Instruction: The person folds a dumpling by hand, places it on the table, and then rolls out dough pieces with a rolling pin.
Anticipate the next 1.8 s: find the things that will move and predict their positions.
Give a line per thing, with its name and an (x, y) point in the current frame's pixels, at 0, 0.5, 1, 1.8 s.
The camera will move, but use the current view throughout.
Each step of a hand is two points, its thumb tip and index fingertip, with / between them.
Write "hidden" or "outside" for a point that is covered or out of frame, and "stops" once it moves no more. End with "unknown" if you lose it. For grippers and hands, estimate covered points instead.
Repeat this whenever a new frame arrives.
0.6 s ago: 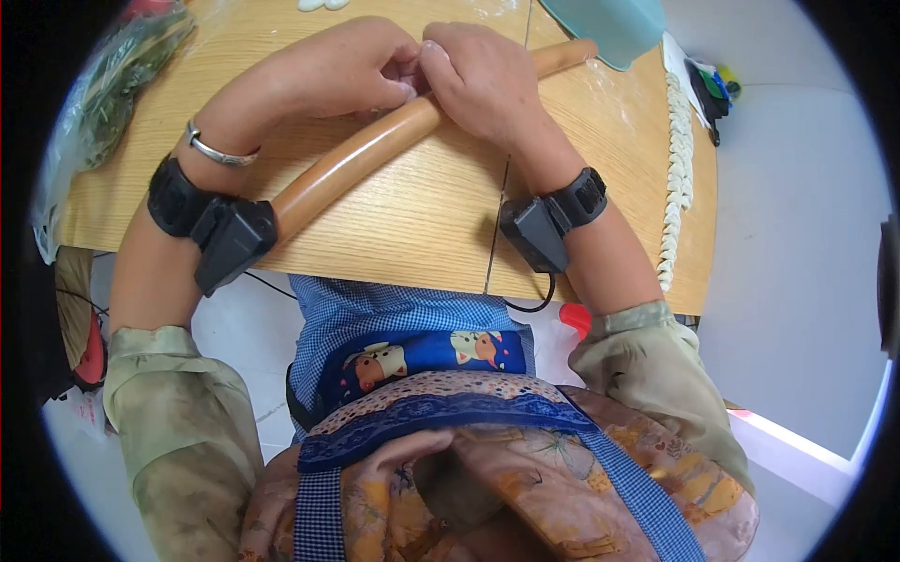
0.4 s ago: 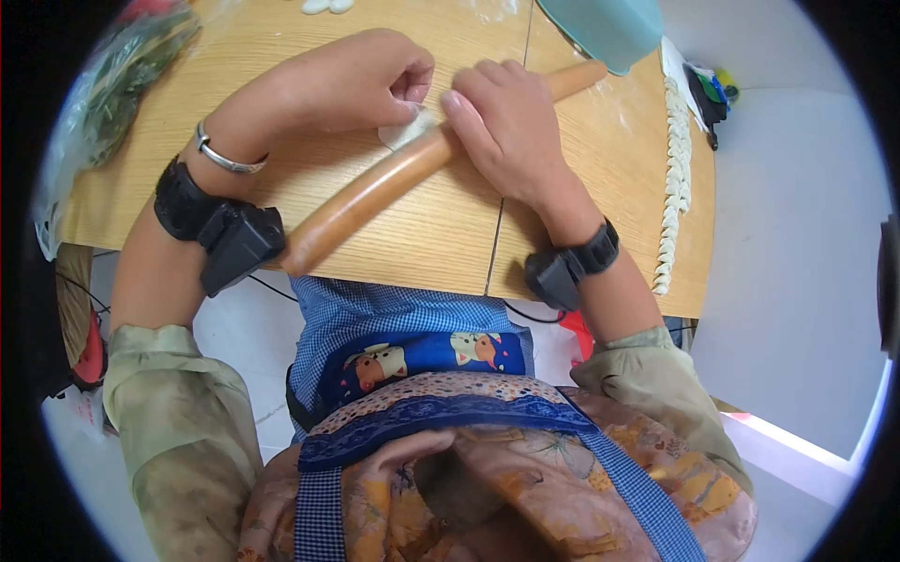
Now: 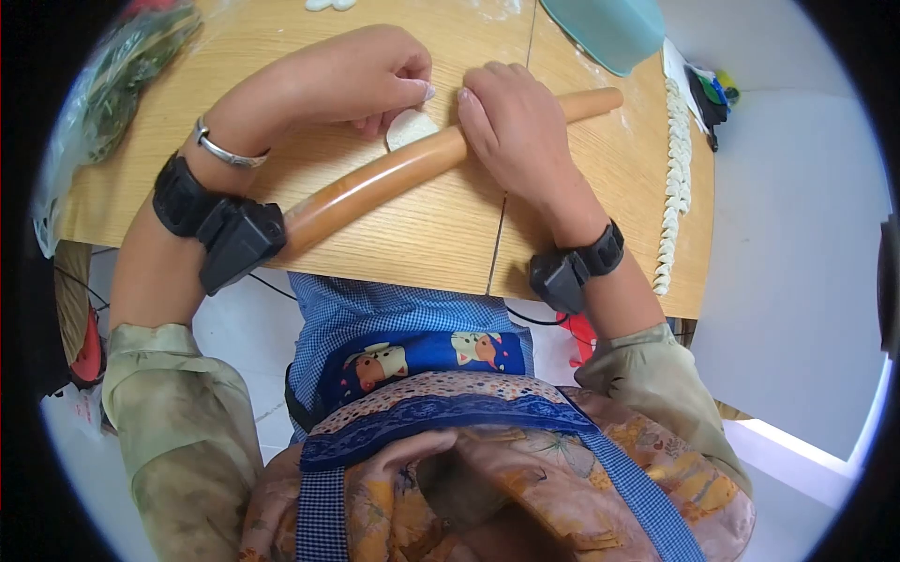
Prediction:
wooden rolling pin: (446, 149) (443, 150) (450, 153) (461, 167)
left hand: (428, 98)/(409, 106) (417, 109)/(408, 104) (435, 102)/(421, 104) (425, 116)/(414, 114)
right hand: (458, 97)/(473, 102) (448, 113)/(465, 95) (459, 140)/(467, 89) (478, 168)/(490, 110)

